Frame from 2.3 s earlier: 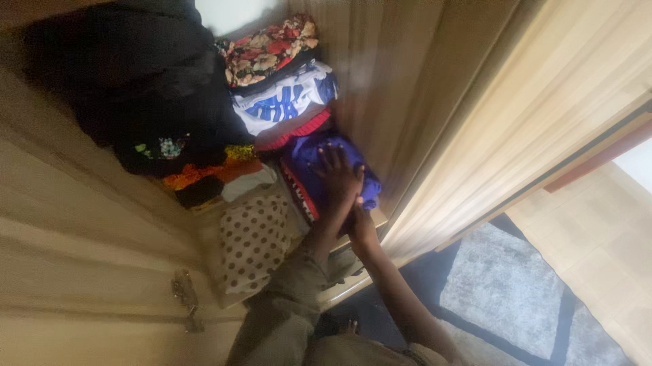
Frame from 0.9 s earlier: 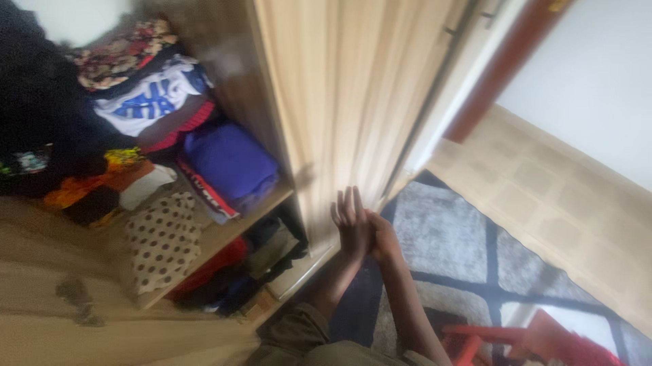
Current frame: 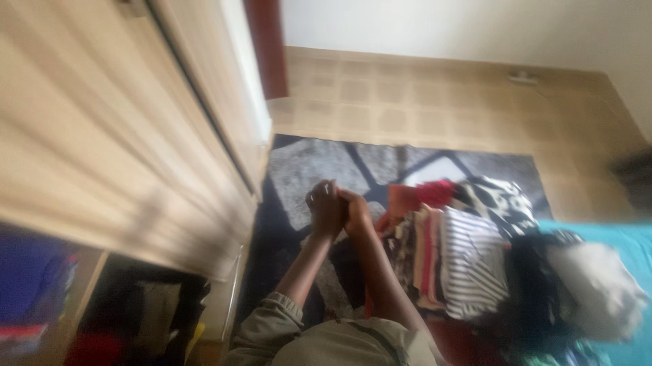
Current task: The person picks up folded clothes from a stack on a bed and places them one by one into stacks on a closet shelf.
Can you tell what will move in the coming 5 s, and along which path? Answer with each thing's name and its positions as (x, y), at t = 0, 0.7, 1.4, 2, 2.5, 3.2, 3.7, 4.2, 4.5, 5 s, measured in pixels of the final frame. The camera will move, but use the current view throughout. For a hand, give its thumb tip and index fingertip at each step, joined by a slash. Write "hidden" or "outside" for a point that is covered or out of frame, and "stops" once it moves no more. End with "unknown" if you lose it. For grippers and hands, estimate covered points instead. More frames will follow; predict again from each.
striped collared shirt: (474, 262) (474, 262) (462, 253) (469, 248) (452, 238) (361, 196) (315, 196) (258, 203) (196, 224) (127, 253)
left hand: (341, 195)/(330, 182) (416, 212)/(417, 213) (418, 232)/(423, 227) (419, 227)/(426, 224) (440, 211)/(455, 216) (377, 203)/(379, 187) (298, 184)/(308, 168) (205, 215)/(228, 190) (183, 241)/(177, 228) (127, 286)/(118, 277)
right hand: (343, 191)/(335, 189) (432, 207)/(426, 204) (414, 235)/(435, 209) (467, 238)/(496, 214) (448, 214)/(474, 187) (412, 199)/(444, 187) (351, 200)/(350, 195) (288, 195)/(288, 188) (237, 213)/(237, 206) (160, 239)/(151, 229)

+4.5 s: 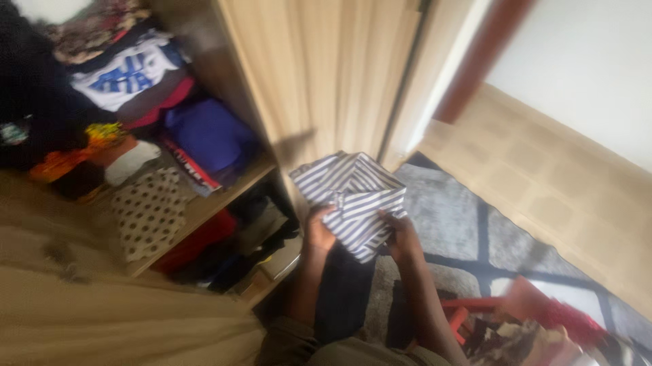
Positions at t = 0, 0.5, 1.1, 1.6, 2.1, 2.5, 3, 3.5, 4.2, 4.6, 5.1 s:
striped collared shirt: (351, 201) (289, 186) (244, 148) (252, 128) (231, 118) (232, 129) (235, 132) (235, 132) (229, 134) (229, 131) (244, 139)
stack of folded blue, red and leopard-print clothes: (209, 142) (209, 142) (209, 142) (209, 142) (209, 142) (209, 142) (209, 142) (209, 142) (209, 142) (209, 142) (263, 182)
left hand: (333, 207)/(333, 192) (267, 205)/(266, 194) (218, 159)/(224, 149) (224, 127)/(229, 123) (212, 153)/(205, 153) (213, 166)/(208, 167) (211, 167)/(208, 167) (202, 154)/(199, 152) (236, 119)/(221, 109) (237, 114)/(220, 105) (207, 137)/(207, 139)
right hand: (384, 215)/(384, 208) (320, 193)/(317, 180) (277, 155)/(277, 146) (276, 135)/(279, 127) (256, 129)/(253, 100) (225, 133)/(217, 106) (227, 134)/(224, 109) (229, 132)/(224, 106) (260, 125)/(255, 118) (260, 130)/(256, 114) (283, 147)/(284, 141)

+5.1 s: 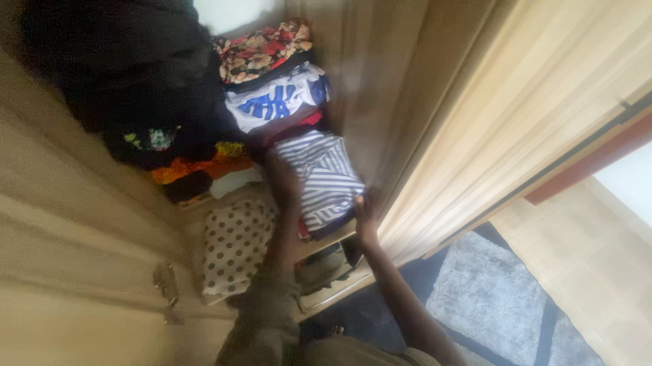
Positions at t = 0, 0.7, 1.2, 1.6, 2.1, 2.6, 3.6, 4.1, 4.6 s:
striped collared shirt: (320, 178) (318, 176) (315, 178) (303, 172) (293, 164) stops
stack of folded blue, red and leopard-print clothes: (324, 226) (294, 203) (295, 212) (293, 213) (297, 203) (296, 204) (297, 201) (300, 201) (310, 198)
left hand: (284, 163)/(281, 164) (271, 187)/(270, 185) (272, 208)/(269, 205) (279, 221)/(274, 216) (295, 217)/(290, 224) (277, 215)/(275, 223) (269, 210)/(270, 226) (251, 182)/(237, 179) (267, 193)/(253, 194)
right hand: (359, 200)/(360, 191) (341, 191)/(335, 194) (342, 186)/(341, 185) (335, 172)/(335, 172) (319, 154)/(320, 148) (339, 166)/(342, 159) (334, 204)/(350, 187) (322, 214)/(351, 178) (343, 199)/(352, 180)

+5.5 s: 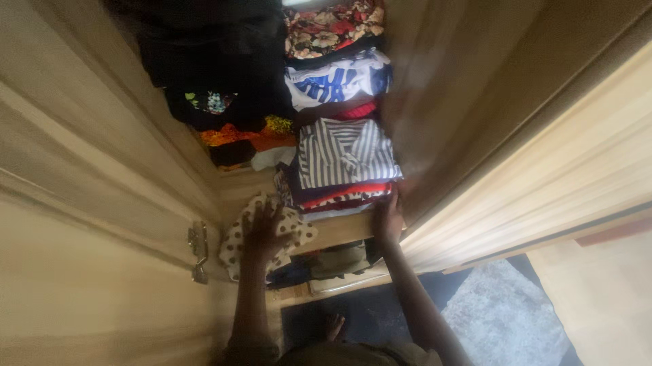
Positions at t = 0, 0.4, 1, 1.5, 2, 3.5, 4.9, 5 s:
beige polka-dot garment: (263, 236) (254, 234) (250, 212) (250, 208) (250, 208) (250, 208) hidden hidden
left hand: (298, 236)/(280, 199) (282, 200)/(256, 189) (292, 184)/(271, 170) (308, 192)/(297, 186) (307, 202)/(298, 194) (293, 211)/(262, 199) outside outside
right hand: (380, 205)/(395, 184) (380, 208)/(395, 184) (383, 209)/(395, 188) (391, 201)/(394, 186) (380, 201)/(389, 181) (357, 232)/(368, 203) outside outside

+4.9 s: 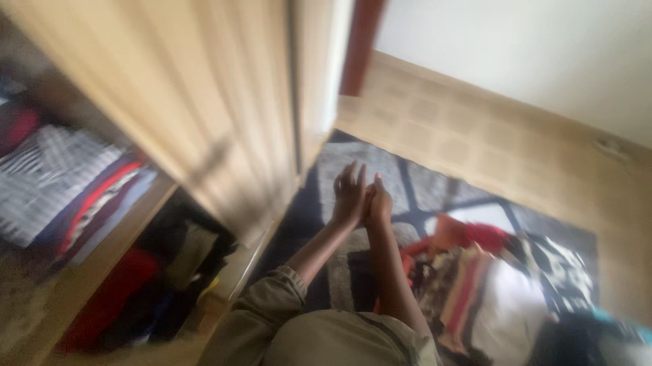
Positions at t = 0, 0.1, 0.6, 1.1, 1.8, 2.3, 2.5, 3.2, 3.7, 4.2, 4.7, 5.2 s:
white collared shirt: (507, 310) (507, 310) (507, 310) (517, 297) (517, 296) (524, 274) (515, 262) (429, 216) (360, 198) (256, 199) (177, 190) (112, 188)
left hand: (372, 187)/(360, 165) (394, 195)/(386, 174) (466, 243)/(466, 239) (443, 272)/(452, 274) (446, 271)/(455, 273) (480, 245)/(494, 281) (455, 237)/(493, 238) (410, 196)/(423, 201) (352, 171)/(366, 165) (244, 173)/(259, 161) (183, 173)/(198, 159) (126, 171)/(143, 157)
right hand: (379, 177)/(370, 194) (404, 184)/(394, 198) (483, 232)/(465, 237) (479, 263)/(494, 260) (490, 279)/(501, 270) (510, 277)/(518, 267) (455, 254)/(469, 235) (464, 237)/(460, 235) (406, 206)/(382, 203) (307, 180)/(307, 177) (200, 194)/(186, 161) (181, 186)/(184, 177)

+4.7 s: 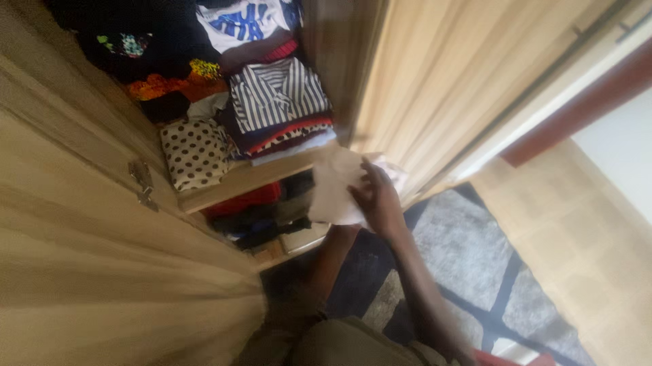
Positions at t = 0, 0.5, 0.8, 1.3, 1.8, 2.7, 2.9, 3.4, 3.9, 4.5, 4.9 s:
white collared shirt: (351, 186) (310, 152) (295, 137) (278, 124) (278, 120) (194, 134) (181, 133) (193, 144) (187, 136) (194, 145) (194, 145)
left hand: (352, 164)/(366, 157) (314, 131)/(328, 125) (298, 118)/(311, 114) (291, 110)/(302, 107) (288, 104)/(299, 100) (187, 124)/(200, 120) (165, 131)/(176, 131) (170, 164)/(169, 174) (196, 143)/(172, 133) (198, 159)/(182, 152) (204, 160)/(182, 155)
right hand: (352, 191)/(365, 158) (343, 172)/(348, 166) (323, 166)/(333, 162) (298, 143)/(307, 136) (310, 131)/(319, 116) (217, 129)/(221, 114) (203, 129)/(209, 122) (212, 142)/(227, 128) (208, 144)/(198, 121) (222, 162)/(214, 139) (262, 185)/(255, 165)

